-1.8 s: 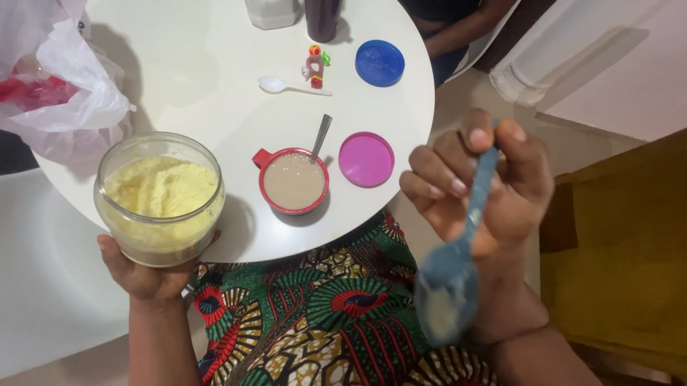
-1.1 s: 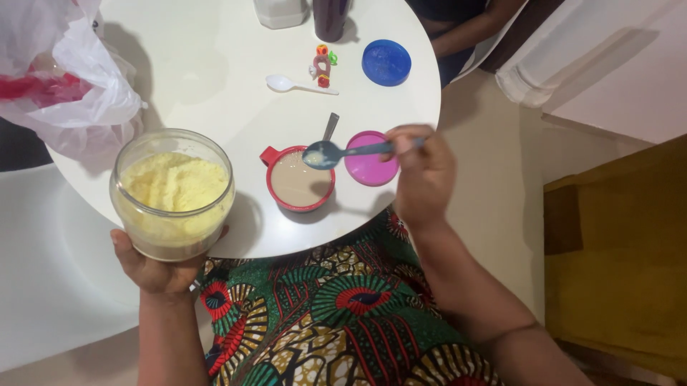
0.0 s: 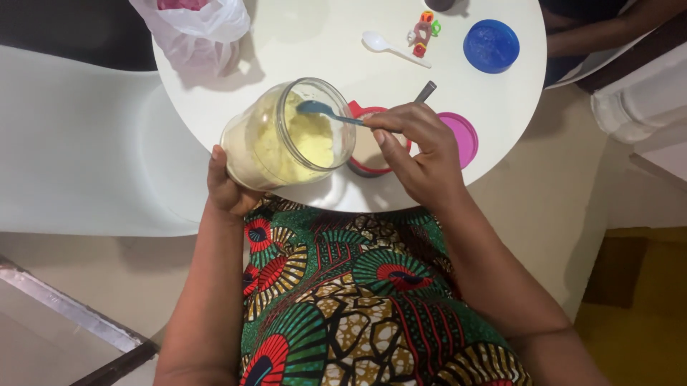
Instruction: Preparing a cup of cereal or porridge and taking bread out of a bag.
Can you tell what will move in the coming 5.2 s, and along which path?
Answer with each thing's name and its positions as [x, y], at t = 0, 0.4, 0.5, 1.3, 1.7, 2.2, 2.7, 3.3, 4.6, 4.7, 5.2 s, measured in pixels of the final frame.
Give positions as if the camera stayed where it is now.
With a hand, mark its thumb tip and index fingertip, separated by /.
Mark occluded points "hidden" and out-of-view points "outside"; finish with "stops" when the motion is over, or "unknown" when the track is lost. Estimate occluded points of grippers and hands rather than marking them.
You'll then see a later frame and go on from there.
blue plastic spoon: [341, 118] [359, 136] [359, 140] [383, 116] [421, 127] [406, 142] [416, 126] [408, 137] [387, 137] [389, 140] [407, 146]
left hand: [212, 147]/[260, 122] [214, 146]/[261, 121] [213, 147]/[260, 121] [213, 145]/[262, 120] [210, 142]/[260, 114] [208, 141]/[256, 112] stops
right hand: [382, 131]/[374, 118] [387, 132]/[380, 125] [384, 134]/[377, 127] [439, 113]/[423, 115] [466, 128]/[455, 125] [429, 142]/[424, 136] [453, 133]/[444, 126] [416, 136]/[409, 129] [397, 139]/[392, 132] [398, 140]/[393, 134] [433, 140]/[423, 140]

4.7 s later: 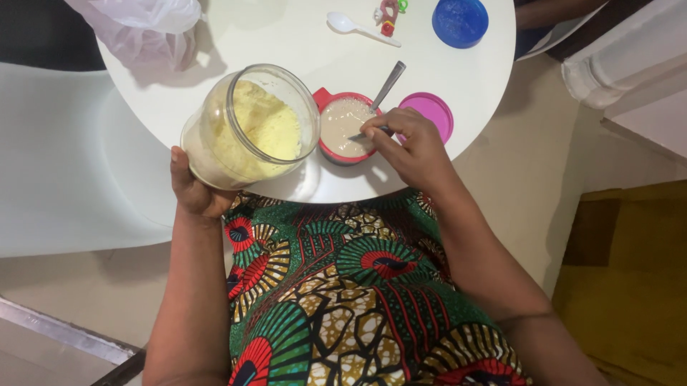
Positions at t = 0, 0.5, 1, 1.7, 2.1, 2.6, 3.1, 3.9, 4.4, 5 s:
glass jar of yellow powder: [250, 128] [253, 129] [251, 127] [250, 125] [250, 125] [251, 126] [250, 125] [241, 75] [439, 2] [481, 18]
blue plastic spoon: [365, 134] [384, 138] [397, 120] [382, 134] [379, 127] [398, 123] [358, 97] [299, 62] [411, 25] outside
right hand: [374, 133]/[368, 128] [410, 130]/[400, 131] [431, 120]/[423, 113] [387, 126]/[388, 125] [414, 118]/[405, 120] [435, 127]/[429, 123] [424, 89]/[413, 82] [274, 133]/outside outside outside

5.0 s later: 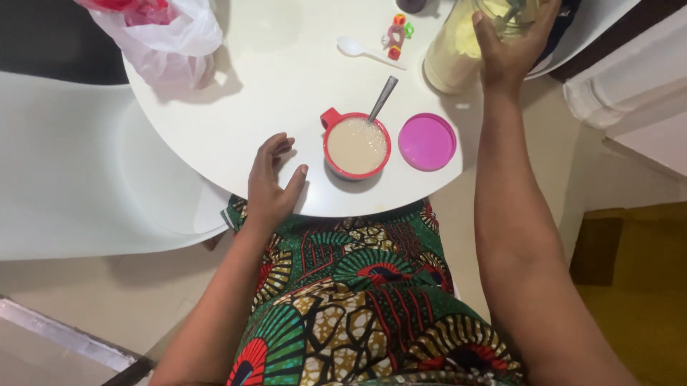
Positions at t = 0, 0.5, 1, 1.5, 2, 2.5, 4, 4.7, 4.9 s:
glass jar of yellow powder: [472, 41] [445, 69] stops
blue plastic spoon: [513, 13] [485, 31] hidden hidden hidden hidden hidden hidden hidden
metal spoon: [381, 101] [381, 101] [357, 107] [342, 156] [352, 153] [376, 157] [366, 158] [372, 143] [369, 141]
left hand: [302, 167]/[281, 135] [339, 193]/[273, 126] [347, 200]/[288, 130] [348, 196]/[292, 131] stops
right hand: [479, 21]/outside [485, 68]/[571, 30] [378, 112]/[393, 73] [388, 154]/[383, 143] [400, 154]/[393, 148] [428, 145]/[417, 145] [410, 150]/[402, 148] [441, 138]/[435, 133] [443, 141]/[436, 134]

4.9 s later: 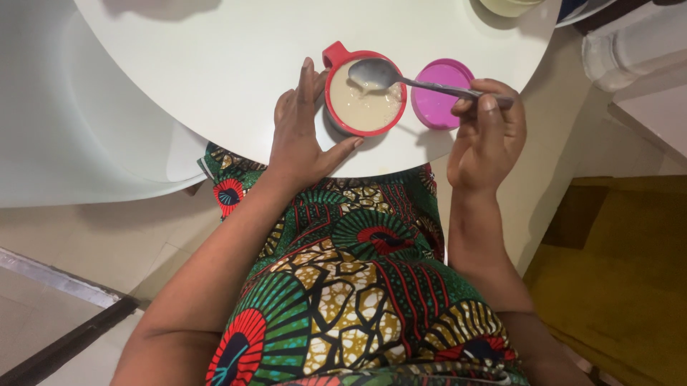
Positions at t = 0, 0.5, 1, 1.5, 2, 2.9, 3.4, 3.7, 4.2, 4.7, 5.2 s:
metal spoon: [427, 86] [392, 95] [406, 108] [413, 101] [427, 87] [392, 110] [421, 111] [419, 98] [433, 81] [439, 92] [455, 92]
right hand: [488, 98]/[480, 88] [418, 110]/[410, 101] [428, 98]/[422, 96] [462, 99]/[451, 95] [485, 101]/[478, 89] [413, 117]/[405, 108] [464, 104]/[452, 101] [479, 101]/[468, 96] [490, 97]/[481, 85] [498, 92]/[487, 86] [515, 89]/[502, 86]

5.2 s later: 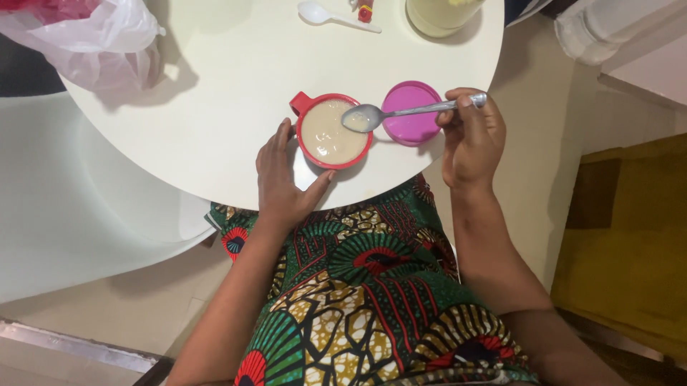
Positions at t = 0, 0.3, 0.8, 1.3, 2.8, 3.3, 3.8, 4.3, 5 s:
metal spoon: [412, 110] [432, 102] [478, 102] [518, 114] [405, 108] [389, 115] [387, 119] [405, 112] [463, 105]
right hand: [466, 96]/[453, 96] [493, 83]/[480, 82] [579, 29]/[535, 59] [646, 21]/[587, 67] [466, 92]/[449, 90] [440, 93]/[424, 94] [438, 94]/[422, 96] [461, 90]/[444, 93] [553, 48]/[519, 66]

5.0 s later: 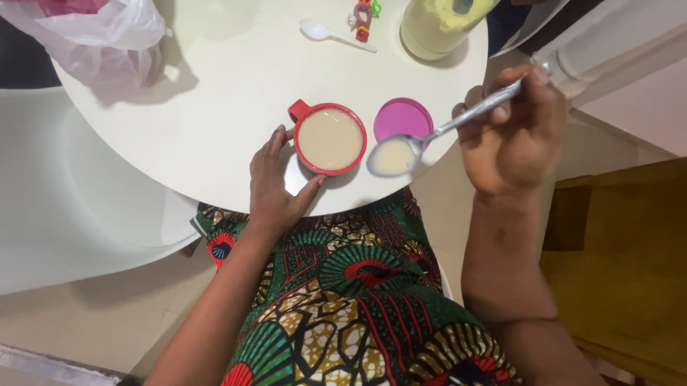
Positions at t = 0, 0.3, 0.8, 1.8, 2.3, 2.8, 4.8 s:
metal spoon: [456, 122] [487, 143] [582, 259] [358, 139] [370, 153] stops
white plastic bag: [94, 41] [94, 41] [94, 41] [94, 41] [94, 41] hidden [83, 208]
bread in red wrapper: [70, 6] [70, 6] [70, 6] [70, 6] [70, 6] hidden [53, 333]
left hand: [323, 179]/[276, 127] [321, 180]/[276, 129] [319, 181]/[274, 131] [316, 179]/[276, 130] [252, 144]/[223, 113] unknown
right hand: [541, 74]/[510, 89] [586, 67]/[546, 92] [675, 132]/[641, 166] [387, 137]/[380, 129] [385, 159]/[386, 134] [422, 167]/[425, 145] [143, 259]/[94, 224]

